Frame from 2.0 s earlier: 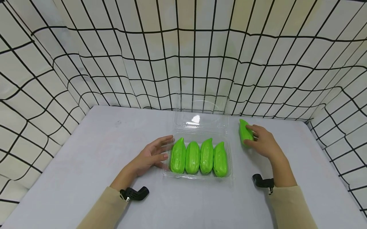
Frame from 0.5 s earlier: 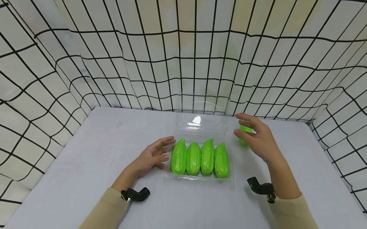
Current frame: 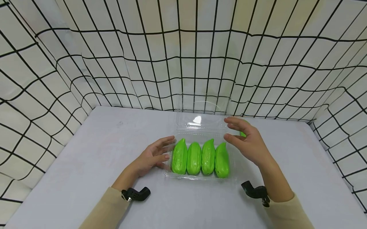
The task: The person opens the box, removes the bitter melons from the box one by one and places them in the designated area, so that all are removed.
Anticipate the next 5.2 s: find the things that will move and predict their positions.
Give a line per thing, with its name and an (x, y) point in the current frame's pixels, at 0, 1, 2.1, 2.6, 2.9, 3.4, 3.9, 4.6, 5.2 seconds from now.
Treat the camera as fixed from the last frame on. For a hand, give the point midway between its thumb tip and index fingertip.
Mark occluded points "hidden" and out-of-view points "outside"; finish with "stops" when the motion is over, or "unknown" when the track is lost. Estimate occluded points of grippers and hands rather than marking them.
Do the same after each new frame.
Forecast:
right hand: (217, 127) (203, 139) (194, 145) (188, 148) (192, 145) (198, 141) (202, 139) (204, 137) (199, 142)

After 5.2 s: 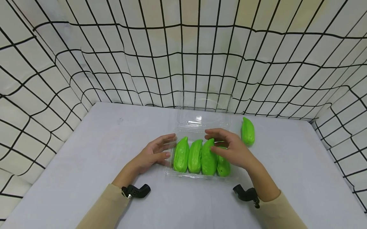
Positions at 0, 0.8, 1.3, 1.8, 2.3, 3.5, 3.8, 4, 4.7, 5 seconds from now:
green bitter melon: (209, 157) (209, 156) (213, 147) (214, 144) (210, 151) (207, 156) (209, 146) (207, 143) (203, 147) (204, 149)
right hand: (200, 140) (202, 139) (208, 132) (209, 133) (202, 136) (193, 148) (198, 137) (199, 134) (195, 139) (194, 141)

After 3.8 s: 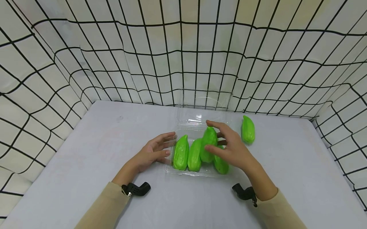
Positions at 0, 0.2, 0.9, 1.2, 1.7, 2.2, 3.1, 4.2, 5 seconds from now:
green bitter melon: (209, 145) (207, 142) (203, 145) (204, 148) (204, 142) (202, 145) (203, 138) (206, 139) (206, 137)

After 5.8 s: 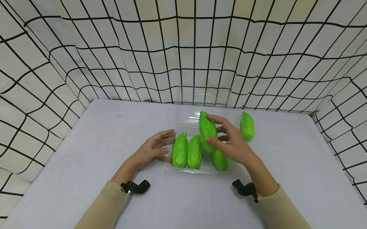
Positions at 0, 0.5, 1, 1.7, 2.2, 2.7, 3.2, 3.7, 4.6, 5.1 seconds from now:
green bitter melon: (208, 132) (209, 131) (208, 132) (209, 131) (208, 133) (206, 134) (206, 135) (208, 133) (224, 122) (237, 116)
right hand: (200, 129) (201, 128) (200, 128) (201, 128) (199, 129) (198, 130) (197, 131) (199, 129) (217, 119) (231, 112)

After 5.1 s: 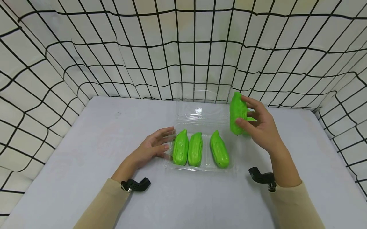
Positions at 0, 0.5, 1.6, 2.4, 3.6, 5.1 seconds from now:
green bitter melon: (238, 114) (254, 109) (270, 113) (265, 123) (262, 124) (256, 124)
right hand: (232, 109) (248, 104) (263, 106) (254, 116) (252, 121) (200, 133)

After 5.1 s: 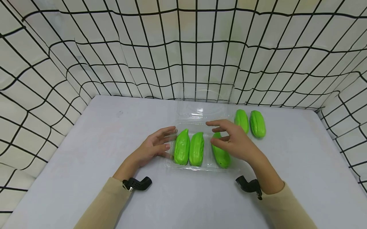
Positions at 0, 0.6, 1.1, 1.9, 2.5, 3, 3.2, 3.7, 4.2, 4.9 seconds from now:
green bitter melon: (221, 151) (221, 151) (221, 151) (218, 154) (218, 154) (216, 150) (215, 146) (221, 130) (224, 123) (228, 120)
right hand: (201, 133) (199, 138) (198, 142) (198, 148) (196, 147) (198, 141) (198, 139) (205, 128) (209, 123) (214, 121)

